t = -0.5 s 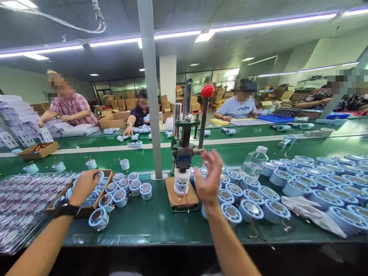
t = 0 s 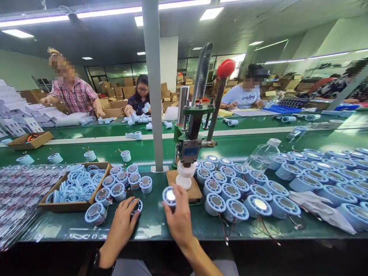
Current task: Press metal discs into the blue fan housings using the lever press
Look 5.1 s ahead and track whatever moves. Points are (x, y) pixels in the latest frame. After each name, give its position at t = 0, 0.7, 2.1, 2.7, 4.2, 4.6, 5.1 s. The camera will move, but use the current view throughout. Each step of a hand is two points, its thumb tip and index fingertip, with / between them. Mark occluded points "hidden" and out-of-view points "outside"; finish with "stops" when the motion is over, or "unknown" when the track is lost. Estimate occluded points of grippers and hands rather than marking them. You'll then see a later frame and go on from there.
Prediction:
blue fan housing: (170, 196) (155, 210) (163, 191) (184, 179) (168, 199) (150, 212) (152, 212)
blue plastic ring: (136, 207) (134, 215) (163, 188) hidden (168, 197) (150, 209) (152, 209)
left hand: (136, 207)/(140, 198) (134, 221)/(134, 200) (165, 197)/(163, 182) (190, 179)/(187, 166) (171, 209)/(166, 188) (150, 222)/(145, 198) (155, 218)/(152, 199)
right hand: (168, 192)/(173, 177) (158, 214)/(148, 209) (223, 102)/(224, 83) (221, 47)/(213, 64) (216, 55)/(208, 63) (168, 223)/(157, 195) (155, 220)/(149, 203)

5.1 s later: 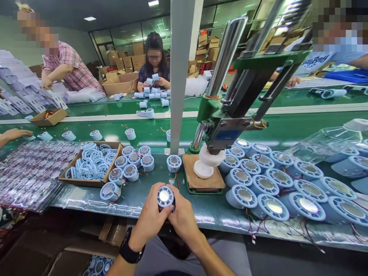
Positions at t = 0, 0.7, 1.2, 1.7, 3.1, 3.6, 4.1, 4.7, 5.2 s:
blue fan housing: (166, 199) (166, 199) (179, 187) (203, 169) (161, 164) (161, 156) stops
blue fan housing: (169, 136) (169, 136) (169, 136) (169, 136) hidden hidden hidden (183, 201) (175, 200)
blue plastic ring: (166, 196) (166, 197) (181, 186) hidden hidden hidden hidden hidden hidden
blue plastic ring: hidden hidden hidden hidden hidden hidden hidden (163, 197) (176, 198)
left hand: (168, 206)/(166, 186) (168, 206)/(167, 186) (186, 195)/(179, 175) (217, 171)/(210, 154) (168, 174)/(165, 158) (136, 142)/(140, 139) (96, 140)/(92, 146) (163, 205)/(165, 190) (176, 207)/(172, 178)
right hand: (169, 208)/(162, 190) (168, 208)/(165, 184) (317, 78)/(344, 13) outside unknown

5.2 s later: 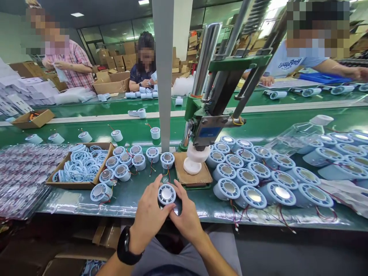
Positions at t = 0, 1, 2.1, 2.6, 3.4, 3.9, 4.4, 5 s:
blue fan housing: (167, 196) (191, 161) (191, 158) (198, 166) (155, 163) stops
blue fan housing: (155, 133) (155, 133) (155, 133) (155, 133) (122, 130) (162, 190) (173, 196) (177, 197)
blue plastic ring: hidden hidden hidden hidden hidden hidden (94, 142) (151, 193)
left hand: (167, 202)/(162, 175) (202, 162)/(197, 149) (199, 172)/(189, 150) (156, 112)/(155, 112) (131, 142)/(130, 133) (142, 197)/(145, 173) (95, 141)/(96, 140) (155, 196)/(151, 182)
right hand: (171, 205)/(172, 181) outside (276, 48)/outside (191, 167)/(207, 154) (162, 169)/(153, 161) (159, 201)/(160, 193) (174, 204)/(178, 205) (174, 205)/(172, 198)

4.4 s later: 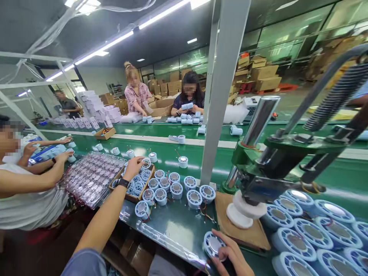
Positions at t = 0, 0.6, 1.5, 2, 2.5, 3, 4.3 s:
blue fan housing: (214, 245) (219, 252) (207, 244) (225, 206) (201, 212) stops
blue fan housing: (183, 162) (183, 162) (183, 162) (183, 162) hidden hidden (179, 224)
blue plastic ring: (145, 163) (188, 228) (208, 240) (227, 205) hidden hidden hidden
left hand: (147, 162)/(147, 161) (191, 234)/(188, 217) (208, 254)/(205, 224) (233, 219)/(228, 198) (204, 178)/(204, 164) unknown
right hand: (214, 255)/(219, 259) (214, 257)/(212, 247) (209, 256)/(208, 228) unknown

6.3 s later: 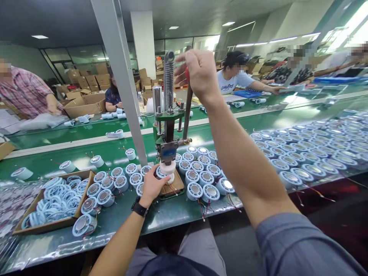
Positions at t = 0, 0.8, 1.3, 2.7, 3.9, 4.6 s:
press lever with red knob: (189, 72) (191, 74) (192, 75) (199, 74) hidden hidden
blue fan housing: (163, 173) (168, 178) (168, 178) (144, 186) stops
blue fan housing: (131, 154) (131, 154) (125, 153) (123, 210) (165, 213) (145, 216)
blue plastic ring: hidden hidden hidden hidden (132, 215) (145, 214)
left hand: (169, 176)/(163, 164) (119, 151)/(118, 143) (135, 154)/(131, 149) (48, 201)/(53, 197) (135, 223)/(124, 202) (145, 222)/(143, 204)

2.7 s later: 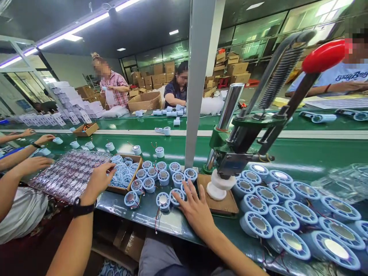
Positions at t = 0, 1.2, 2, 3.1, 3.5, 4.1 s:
press lever with red knob: (325, 57) hidden hidden (308, 55) outside hidden
blue fan housing: (163, 202) (209, 228) (184, 219) (222, 188) (220, 191) (220, 191)
blue fan housing: (160, 152) (160, 152) (160, 152) (160, 152) (160, 152) (182, 147)
blue plastic ring: hidden (169, 210) (184, 216) hidden hidden hidden
left hand: (116, 170)/(118, 168) (171, 219)/(164, 194) (183, 225)/(183, 205) (232, 194)/(225, 178) (167, 144)/(167, 135) (181, 150)/(177, 146)
right hand: (182, 204)/(173, 192) (207, 236)/(204, 222) (185, 226)/(186, 206) (333, 28)/(286, 51) outside unknown

